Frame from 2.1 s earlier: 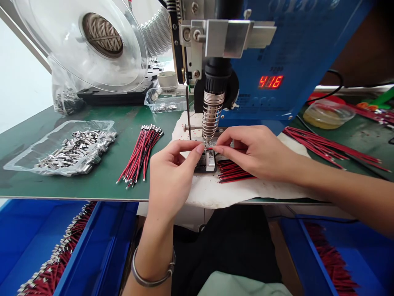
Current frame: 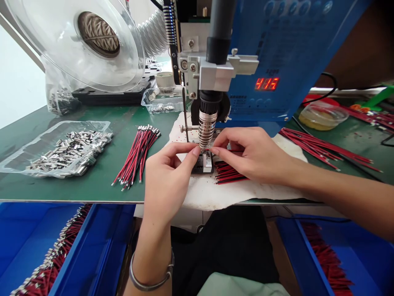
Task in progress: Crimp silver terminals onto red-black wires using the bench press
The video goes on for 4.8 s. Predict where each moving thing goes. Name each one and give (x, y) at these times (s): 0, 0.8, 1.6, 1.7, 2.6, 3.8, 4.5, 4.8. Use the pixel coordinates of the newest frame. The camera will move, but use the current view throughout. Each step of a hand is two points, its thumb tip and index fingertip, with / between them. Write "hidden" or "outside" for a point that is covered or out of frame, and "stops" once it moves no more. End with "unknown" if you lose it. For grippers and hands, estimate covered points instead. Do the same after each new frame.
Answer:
red-black wire: (211, 150) (211, 151) (211, 151) (211, 151) (211, 151) (213, 151) (218, 168) (155, 156)
silver terminal: (203, 150) (204, 149) (205, 150) (204, 150) (204, 152) (205, 151) (206, 169) (147, 100)
left hand: (201, 149)/(198, 150) (202, 149)/(199, 153) (202, 149)/(199, 153) (201, 148)/(199, 154) (195, 144)/(197, 157) (192, 141)/(186, 167) (231, 173)/(238, 186) (159, 148)/(161, 143)
right hand: (213, 151)/(215, 155) (215, 153)/(215, 155) (217, 153)/(215, 156) (217, 153)/(215, 155) (217, 153)/(215, 156) (220, 152)/(216, 156) (225, 171)/(228, 171) (227, 166)/(227, 165)

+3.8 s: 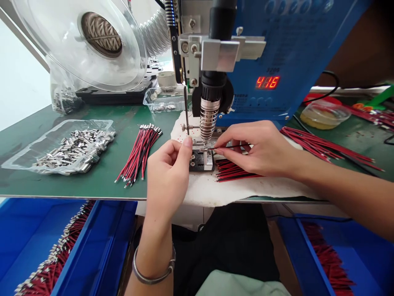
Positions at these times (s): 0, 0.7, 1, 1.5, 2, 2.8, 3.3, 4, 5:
red-black wire: (214, 149) (219, 165) (157, 153) hidden hidden hidden hidden hidden hidden
red-black wire: hidden hidden hidden hidden hidden (219, 153) (215, 150) (212, 147) (211, 147)
silver terminal: (206, 149) (207, 165) (149, 98) hidden hidden hidden hidden hidden hidden
silver terminal: hidden hidden hidden hidden hidden (94, 139) (132, 140) (200, 143) (204, 147)
left hand: (194, 139)/(188, 165) (232, 170)/(239, 183) (161, 145)/(163, 140) (130, 133)/(125, 136) (102, 138)/(95, 141) (100, 143)/(90, 144) unknown
right hand: (221, 150)/(217, 153) (226, 168)/(229, 167) (227, 164)/(228, 163) (232, 164)/(231, 168) (232, 160)/(231, 167) (227, 154)/(226, 157) (219, 150)/(217, 152) (218, 148)/(215, 150) (218, 148)/(212, 150)

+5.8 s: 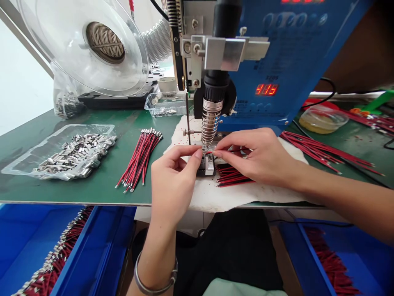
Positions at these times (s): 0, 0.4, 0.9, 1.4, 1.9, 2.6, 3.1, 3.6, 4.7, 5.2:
left hand: (203, 152)/(202, 151) (203, 152)/(203, 151) (203, 153)/(202, 151) (202, 152)/(201, 152) (203, 152)/(200, 151) (204, 152)/(201, 152) (204, 150)/(203, 154) (203, 151)/(203, 154) (195, 143)/(195, 162) (192, 143)/(194, 169)

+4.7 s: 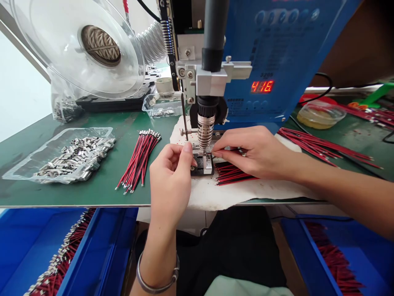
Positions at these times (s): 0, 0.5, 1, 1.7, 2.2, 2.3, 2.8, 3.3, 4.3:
red-black wire: (212, 152) (212, 152) (212, 152) (213, 173) (134, 144) (133, 147) (127, 162) stops
red-black wire: hidden hidden hidden hidden hidden hidden hidden (219, 157) (210, 153)
silver terminal: (204, 153) (205, 153) (205, 153) (196, 175) (136, 123) (135, 125) (127, 138) stops
left hand: (192, 143)/(192, 162) (189, 143)/(191, 168) (189, 142)/(191, 170) (215, 178)/(223, 184) (138, 133)/(127, 146) (121, 129)/(110, 142) (106, 142)/(94, 154) (131, 142)/(123, 135) (195, 150)/(197, 147)
right hand: (217, 153)/(213, 157) (217, 153)/(214, 157) (217, 154)/(213, 158) (220, 176)/(214, 176) (233, 165)/(231, 169) (233, 164)/(230, 169) (233, 164)/(231, 169) (227, 159)/(222, 162) (215, 154)/(215, 158)

